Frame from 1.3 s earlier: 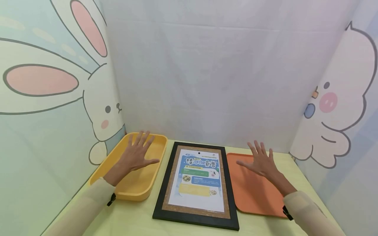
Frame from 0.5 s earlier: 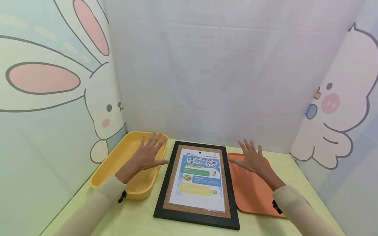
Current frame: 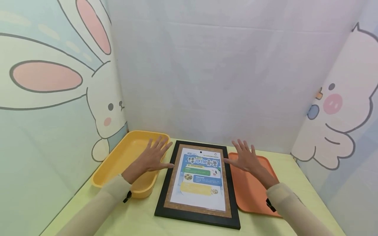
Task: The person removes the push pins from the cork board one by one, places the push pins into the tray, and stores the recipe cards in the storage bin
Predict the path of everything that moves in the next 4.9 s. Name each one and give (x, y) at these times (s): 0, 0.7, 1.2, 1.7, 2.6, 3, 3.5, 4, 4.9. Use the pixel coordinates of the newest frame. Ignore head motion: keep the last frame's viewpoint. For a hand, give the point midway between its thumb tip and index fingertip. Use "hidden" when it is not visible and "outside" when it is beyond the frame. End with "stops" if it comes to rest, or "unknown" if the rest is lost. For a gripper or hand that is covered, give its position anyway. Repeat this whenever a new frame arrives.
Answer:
left hand: (172, 156) (177, 163) (181, 167) (185, 171) (186, 175) stops
right hand: (231, 152) (221, 153) (217, 154) (214, 155) (207, 157) (205, 157) (205, 157) (204, 156) (203, 154)

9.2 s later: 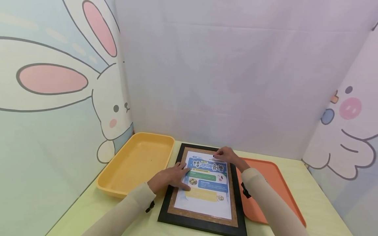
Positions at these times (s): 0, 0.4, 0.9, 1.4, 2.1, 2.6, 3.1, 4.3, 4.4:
black push pin: (214, 156) (221, 155) (229, 155) (236, 156) (237, 160) (237, 160) (238, 160) hidden hidden
right hand: (215, 158) (222, 158) (231, 158) (238, 159) (241, 163) (242, 163) (240, 163) (231, 160) (230, 160)

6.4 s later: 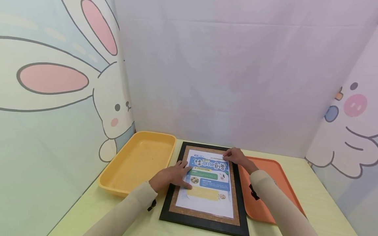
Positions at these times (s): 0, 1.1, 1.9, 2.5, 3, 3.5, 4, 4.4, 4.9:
small metallic push pin: (224, 157) (225, 157) (229, 156) (238, 158) (240, 160) stops
right hand: (224, 159) (226, 159) (231, 159) (239, 161) (242, 163) (243, 166) stops

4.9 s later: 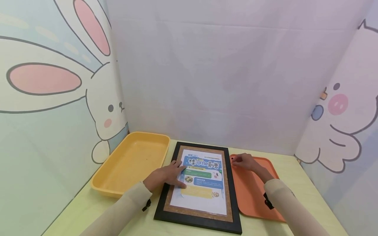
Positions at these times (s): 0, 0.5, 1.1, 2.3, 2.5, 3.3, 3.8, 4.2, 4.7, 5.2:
small metallic push pin: (216, 174) (216, 174) (216, 174) (220, 172) (221, 172) (223, 169) (229, 165) (233, 164) stops
right hand: (234, 166) (230, 166) (223, 171) (222, 175) (222, 175) (223, 172) (231, 168) (235, 168) stops

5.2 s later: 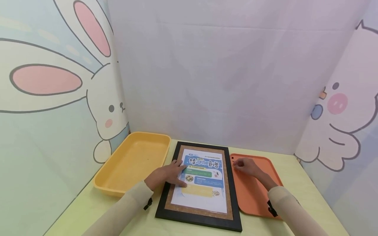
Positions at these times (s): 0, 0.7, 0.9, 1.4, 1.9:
left hand: (187, 178) (183, 175) (183, 175) (182, 175) (181, 167)
right hand: (236, 168) (226, 176) stops

